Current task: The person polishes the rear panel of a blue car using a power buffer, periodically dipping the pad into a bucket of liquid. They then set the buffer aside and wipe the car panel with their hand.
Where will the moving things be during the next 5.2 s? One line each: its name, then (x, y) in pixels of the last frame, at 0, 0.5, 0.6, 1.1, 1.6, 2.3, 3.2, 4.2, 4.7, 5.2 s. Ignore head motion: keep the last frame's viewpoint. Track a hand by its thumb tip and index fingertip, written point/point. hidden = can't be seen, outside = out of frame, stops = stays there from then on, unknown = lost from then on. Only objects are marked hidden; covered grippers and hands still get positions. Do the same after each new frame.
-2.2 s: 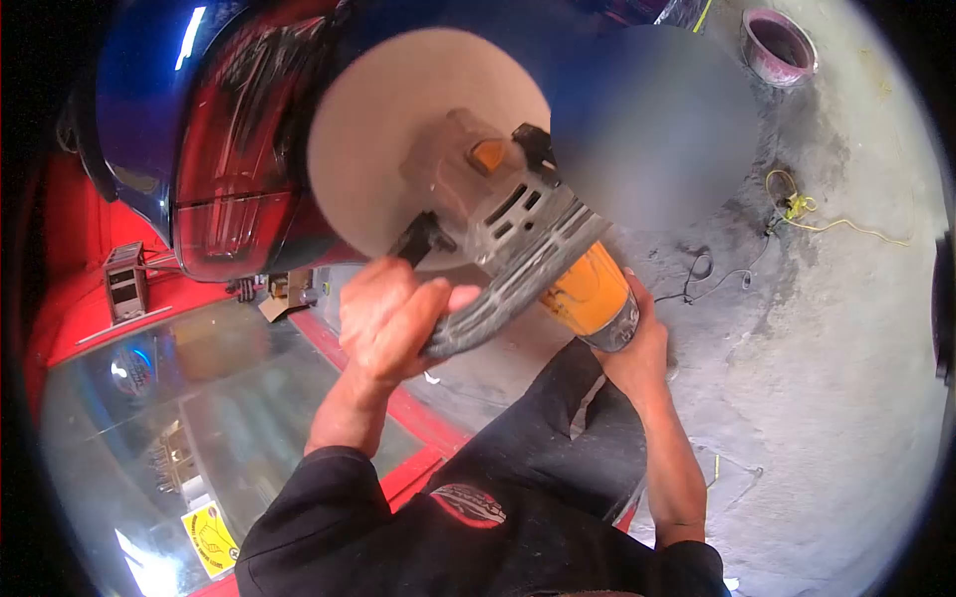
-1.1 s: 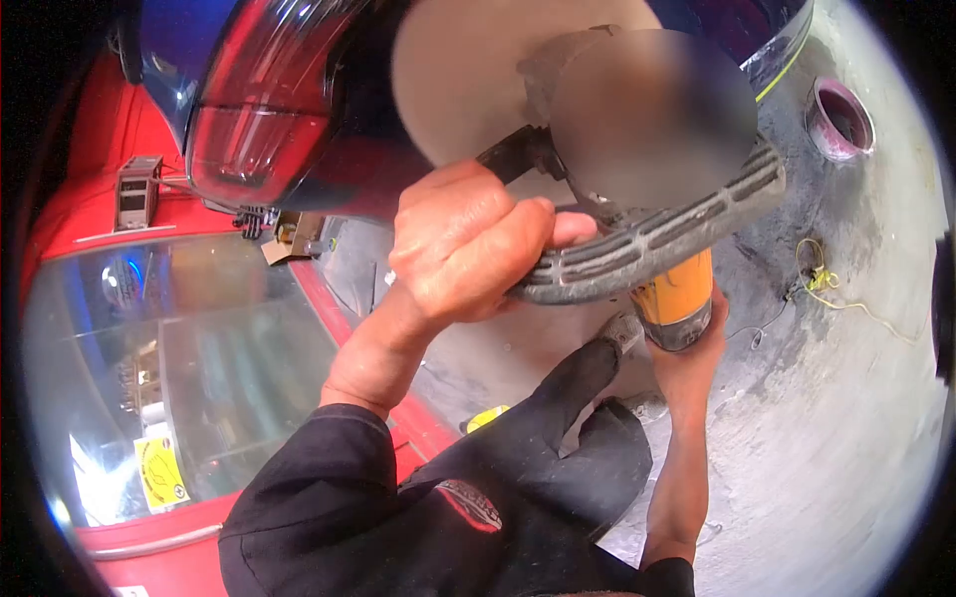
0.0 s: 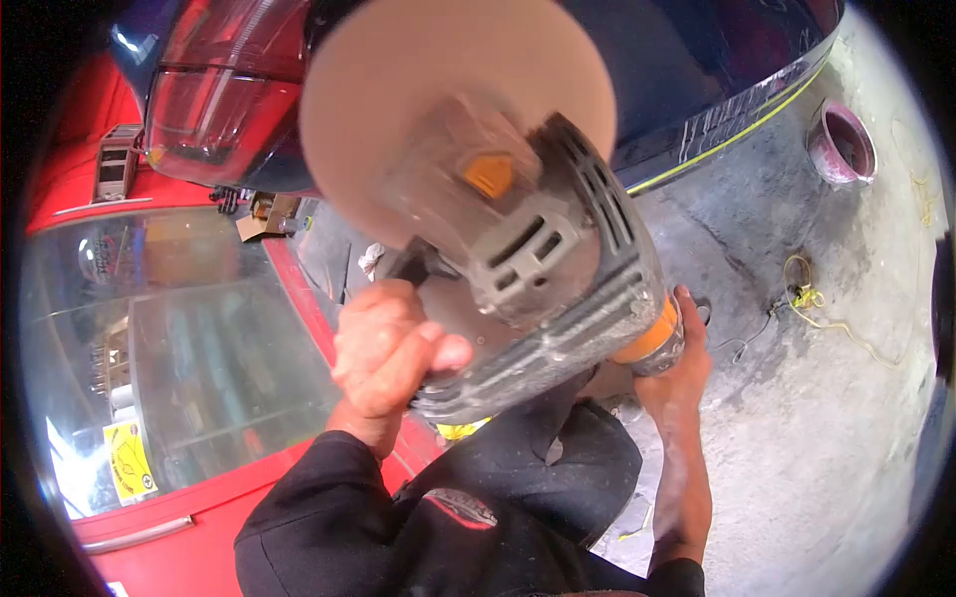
yellow power buffer with round foam pad: (515, 246) (584, 233) (622, 208) (702, 201) (875, 120) (886, 117) (848, 195) (732, 309) (820, 247) (841, 228)
left hand: (481, 343)/(438, 330) (522, 339)/(477, 327) (567, 312)/(522, 298) (735, 245)/(734, 259) unknown
right hand: (628, 340)/(677, 291) (627, 351)/(683, 299) (629, 357)/(693, 301) (629, 395)/(687, 340) (792, 283)/(817, 255) (815, 257)/(827, 233) (762, 375)/(793, 340) (619, 429)/(644, 385) (724, 352)/(731, 317) (743, 327)/(752, 302)

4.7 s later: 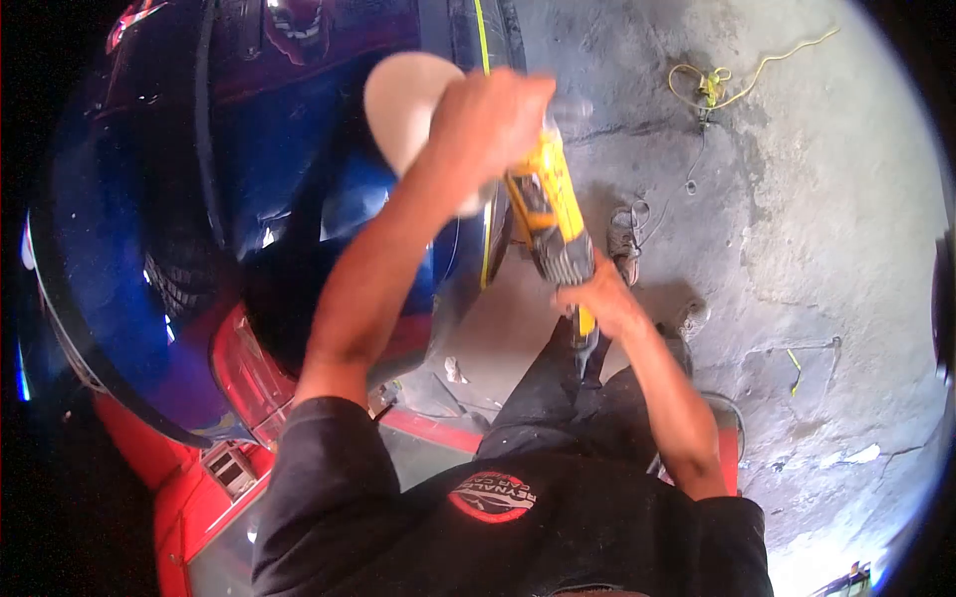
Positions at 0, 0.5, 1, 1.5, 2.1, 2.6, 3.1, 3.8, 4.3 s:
yellow power buffer with round foam pad: (530, 176) (516, 152) (528, 342) (536, 317) (467, 371) (478, 349) (478, 368) (448, 339) (449, 399)
left hand: (530, 118)/(525, 101) (527, 88)/(528, 78) (529, 324)/(525, 309) (550, 287)/(549, 273) (442, 407)/(442, 399) (450, 389)/(452, 383) (459, 409)/(461, 404) (427, 386)/(429, 383) (435, 441)/(439, 444)
right hand: (557, 302)/(558, 265) (540, 286)/(546, 253) (547, 419)/(548, 388) (552, 394)/(552, 367) (515, 434)/(528, 391) (515, 422)/(528, 381) (513, 439)/(524, 403) (503, 409)/(513, 365) (499, 454)/(502, 414)

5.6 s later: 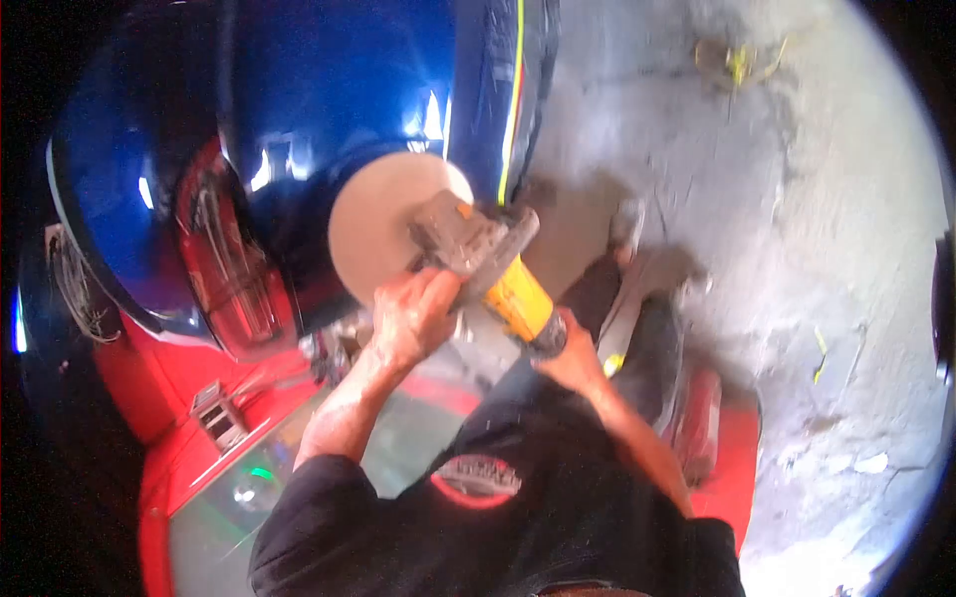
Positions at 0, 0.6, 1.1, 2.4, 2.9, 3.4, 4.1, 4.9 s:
yellow power buffer with round foam pad: (481, 261) (479, 80) (489, 150) (606, 65) (599, 17) outside (597, 15) outside
left hand: (446, 294)/(459, 285) (425, 68)/(423, 49) (438, 169)/(438, 150) (600, 24)/(603, 14) outside outside outside outside
right hand: (532, 360)/(550, 313) (561, 224)/(578, 164) (574, 285)/(591, 222) (640, 186)/(635, 160) (626, 126)/(616, 116) outside (628, 123)/(627, 109) (664, 1)/outside

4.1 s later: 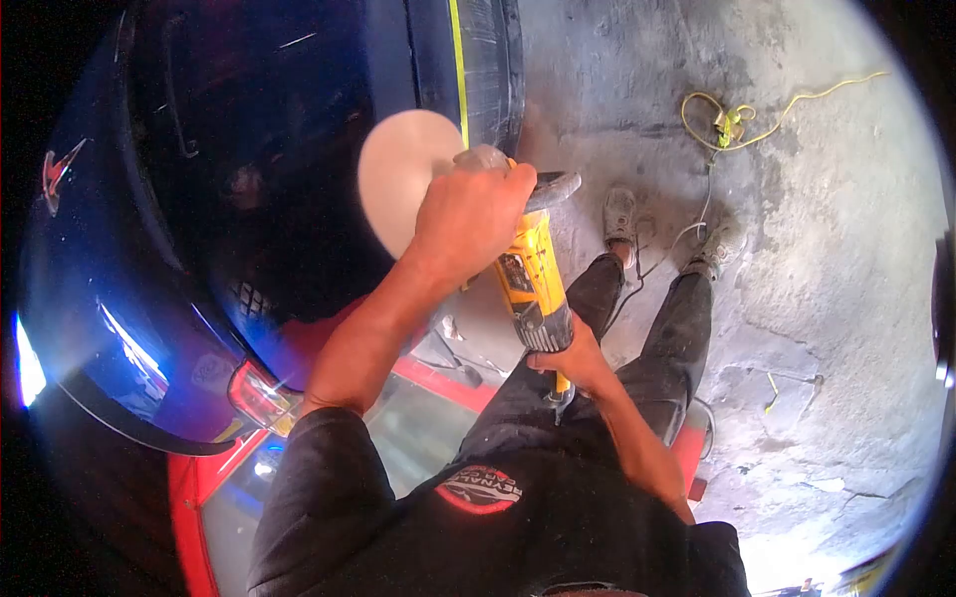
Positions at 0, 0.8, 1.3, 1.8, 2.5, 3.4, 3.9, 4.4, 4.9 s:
yellow power buffer with round foam pad: (518, 242) (505, 130) outside outside hidden hidden hidden hidden hidden
left hand: (511, 203)/(512, 184) (477, 65)/(470, 49) unknown
right hand: (532, 357)/(542, 323) (565, 309)/(564, 260) (518, 27)/outside (530, 88)/outside outside unknown

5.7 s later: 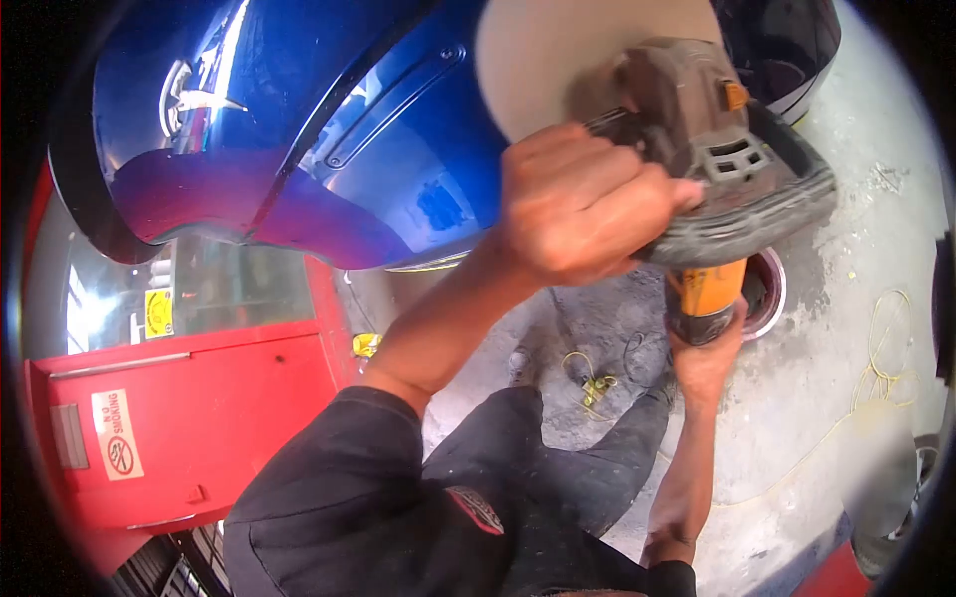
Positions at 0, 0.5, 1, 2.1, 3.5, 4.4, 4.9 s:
yellow power buffer with round foam pad: (702, 172) (576, 252) (624, 184) (799, 112) (865, 116) (600, 179) (504, 218)
left hand: (672, 218)/(676, 179) (531, 304)/(507, 295) (566, 229)/(526, 204) (805, 101)/(795, 70) unknown
right hand: (673, 322)/(725, 281) (612, 354)/(661, 313) (658, 316)/(716, 271) (782, 279)/(830, 232) (805, 233)/(846, 208) (627, 318)/(683, 278) (572, 325)/(619, 283)

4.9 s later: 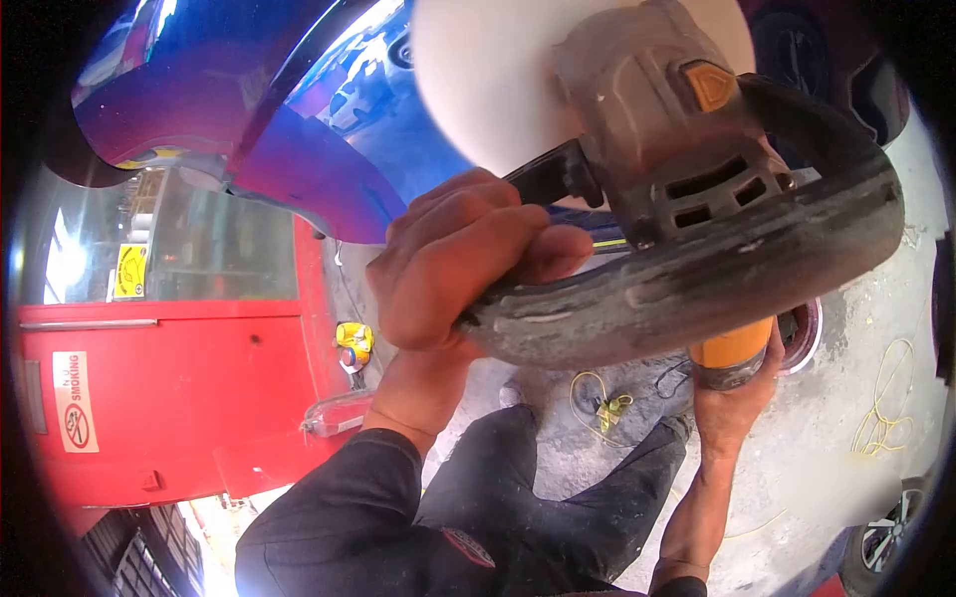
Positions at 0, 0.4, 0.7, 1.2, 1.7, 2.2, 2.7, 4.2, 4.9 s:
yellow power buffer with round foam pad: (702, 194) (590, 207) (463, 233) (560, 200) (375, 251) (317, 272) (301, 278) (403, 258) (471, 294)
left hand: (587, 242)/(530, 219) (465, 280)/(428, 261) (353, 297)/(347, 296) (426, 274)/(393, 264) (288, 303)/(269, 304) (271, 325)/(265, 317) (249, 314)/(266, 326) (269, 309)/(295, 330) (391, 341)/(374, 334)
right hand: (695, 353)/(771, 308) (643, 344)/(715, 297) (598, 341)/(656, 285) (624, 337)/(691, 295) (498, 353)/(535, 296) (418, 346)/(424, 291) (416, 335)/(411, 286) (536, 366)/(579, 316) (542, 382)/(589, 341)

